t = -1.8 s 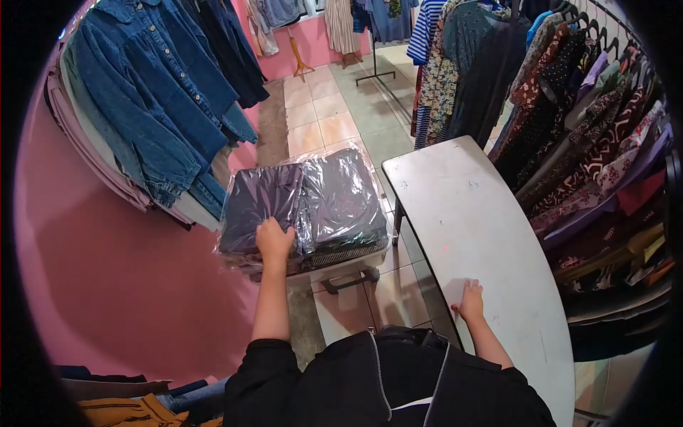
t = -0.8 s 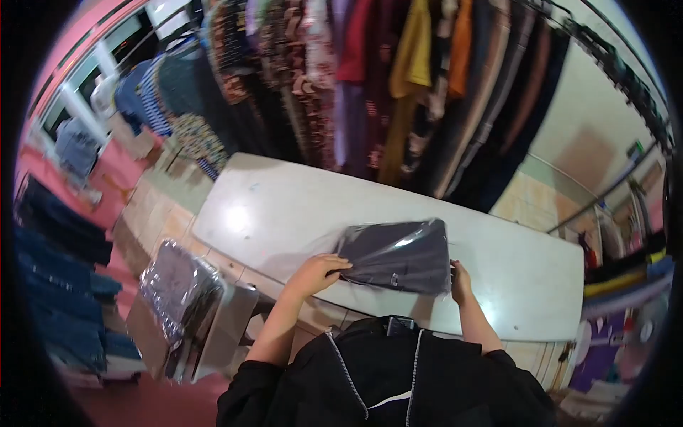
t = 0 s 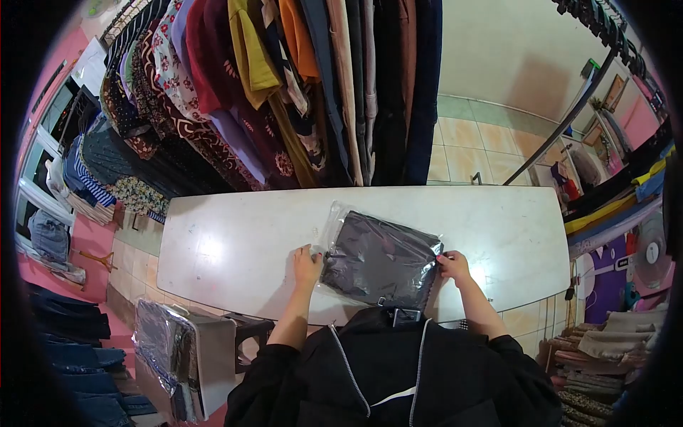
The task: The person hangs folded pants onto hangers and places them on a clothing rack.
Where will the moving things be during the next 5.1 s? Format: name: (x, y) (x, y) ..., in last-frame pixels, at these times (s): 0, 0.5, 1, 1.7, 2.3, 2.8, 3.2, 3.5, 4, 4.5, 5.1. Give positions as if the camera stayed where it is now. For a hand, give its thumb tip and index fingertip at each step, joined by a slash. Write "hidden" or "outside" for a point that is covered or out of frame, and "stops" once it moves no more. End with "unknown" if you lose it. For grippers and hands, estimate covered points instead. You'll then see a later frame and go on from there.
dark gray pants: (381, 262) (383, 259) (386, 265) (335, 251) (346, 249) (346, 249) (346, 249) (346, 249) (338, 253) (397, 266) (398, 270)
clear plastic bag: (378, 259) (377, 258) (391, 266) (464, 323) (422, 365) (464, 325) (446, 340) (449, 335) (433, 338) stops
left hand: (318, 256)/(310, 245) (322, 256)/(327, 256) (347, 258)/(336, 252) (296, 247)/(284, 238) (428, 285)/(439, 266) (427, 285)/(438, 264) (424, 284)/(437, 264) (429, 284)/(439, 264) (312, 253)/(284, 243) (350, 258)/(354, 256) (329, 259)/(332, 251)
right hand: (436, 258)/(441, 258) (435, 272)/(436, 271) (447, 273)/(448, 275) (510, 350)/(510, 349) (445, 384)/(443, 385) (490, 314)/(488, 310) (458, 345)/(457, 346) (467, 328)/(472, 327) (430, 341)/(430, 347) (359, 303)/(372, 262) (448, 285)/(453, 270)

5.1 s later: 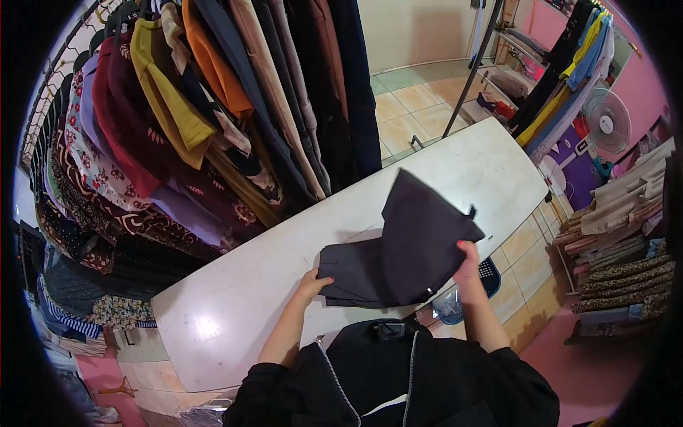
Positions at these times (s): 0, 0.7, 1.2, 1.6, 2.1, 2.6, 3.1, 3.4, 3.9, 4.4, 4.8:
dark gray pants: (400, 256) (399, 259) (405, 251) (415, 256) (441, 267) (476, 295) (523, 393) (573, 387) (584, 406) (546, 410) (523, 389)
left hand: (333, 280)/(330, 272) (339, 272)/(339, 260) (336, 268)/(332, 257) (374, 258)/(365, 246) (427, 265)/(413, 260) (495, 326)/(496, 305) (532, 408)/(567, 374) (600, 357)/(606, 337) unknown
right hand: (458, 244)/(454, 229) (375, 308)/(377, 272) (390, 272)/(382, 263) (427, 266)/(433, 252) (436, 318)/(457, 274) (498, 334)/(506, 321) (556, 389)/(560, 383) unknown

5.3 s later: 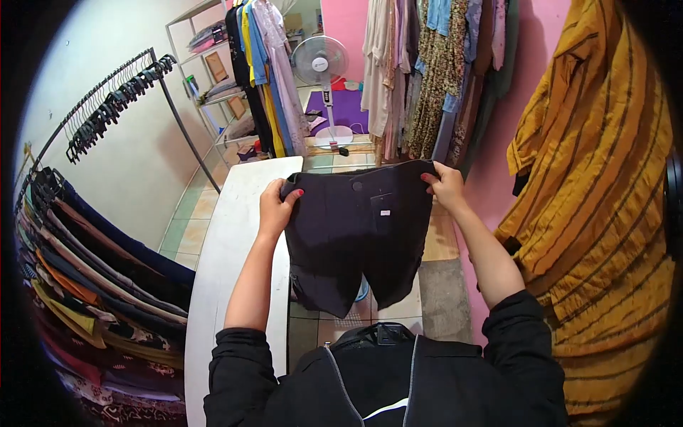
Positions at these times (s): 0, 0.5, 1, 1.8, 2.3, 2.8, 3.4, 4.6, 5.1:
dark gray pants: (356, 235) (339, 245) (229, 299) (234, 312) (234, 312) (234, 312) (234, 312) (237, 317) (231, 316)
black clip hanger: hidden hidden hidden hidden (81, 136) (77, 146) (186, 219) (200, 276) (190, 293)
left hand: (302, 192)/(290, 191) (280, 235)/(272, 236) (168, 316)/(153, 316) (243, 355)/(225, 350) (240, 355)/(225, 352) (239, 356)/(224, 351) (239, 356)/(223, 350) (210, 338)/(208, 337) (209, 335)/(207, 337)
right hand: (424, 175)/(425, 170) (390, 174)/(392, 169) (213, 215)/(211, 202) (159, 242)/(155, 231) (77, 137)/(78, 132) (68, 137)/(69, 132) (213, 189)/(213, 189) (195, 303)/(191, 299) (193, 319)/(189, 317)

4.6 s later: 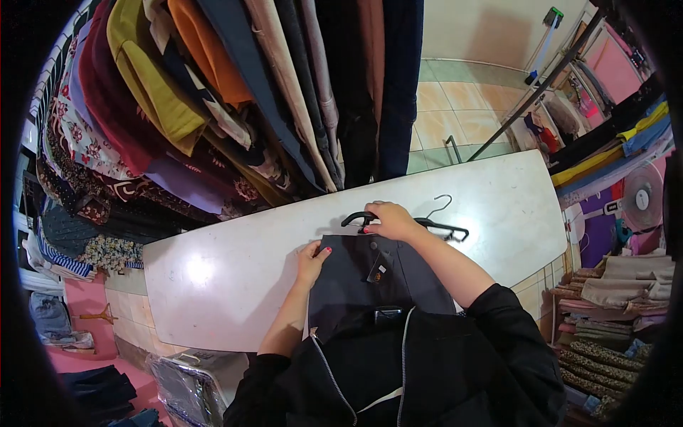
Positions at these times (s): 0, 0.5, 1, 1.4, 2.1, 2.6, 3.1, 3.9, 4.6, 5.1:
dark gray pants: (374, 280) (372, 281) (370, 279) (381, 279) (394, 281) (390, 287) (392, 291) (401, 298) (393, 325) (494, 325)
black clip hanger: (411, 222) (379, 220) (369, 207) (375, 206) (383, 209) (392, 216) (398, 227) (390, 233) (415, 289) hidden
left hand: (329, 250)/(328, 244) (331, 258)/(328, 254) (316, 251)/(312, 245) (364, 226)/(362, 214) (426, 219)/(419, 207) (428, 227)/(423, 220) (434, 237)/(426, 231) (428, 250)/(438, 222) (342, 322)/(336, 308) (375, 329)/(376, 313)
right hand: (367, 229)/(369, 216) (342, 242)/(342, 232) (362, 231)/(361, 212) (421, 233)/(430, 227) (427, 239)/(429, 236) (433, 249)/(433, 244) (439, 251)/(439, 251) (430, 242)/(429, 240) (489, 296)/(485, 296) unknown

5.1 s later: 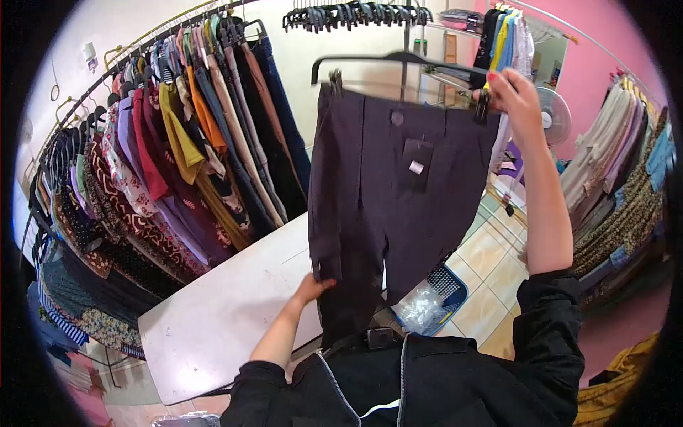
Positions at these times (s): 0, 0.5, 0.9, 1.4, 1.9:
dark gray pants: (390, 203) (381, 121) (334, 120) (300, 107) (291, 100)
black clip hanger: (403, 66) outside outside (276, 5) (265, 22)
left hand: (335, 281)/(333, 276) (338, 134)/(338, 138) (317, 202)/(311, 198) (304, 297)/(266, 291) (305, 295)/(267, 291)
right hand: (491, 76)/(492, 88) outside outside/(353, 0) outside/(290, 3) (271, 28)/(278, 21)

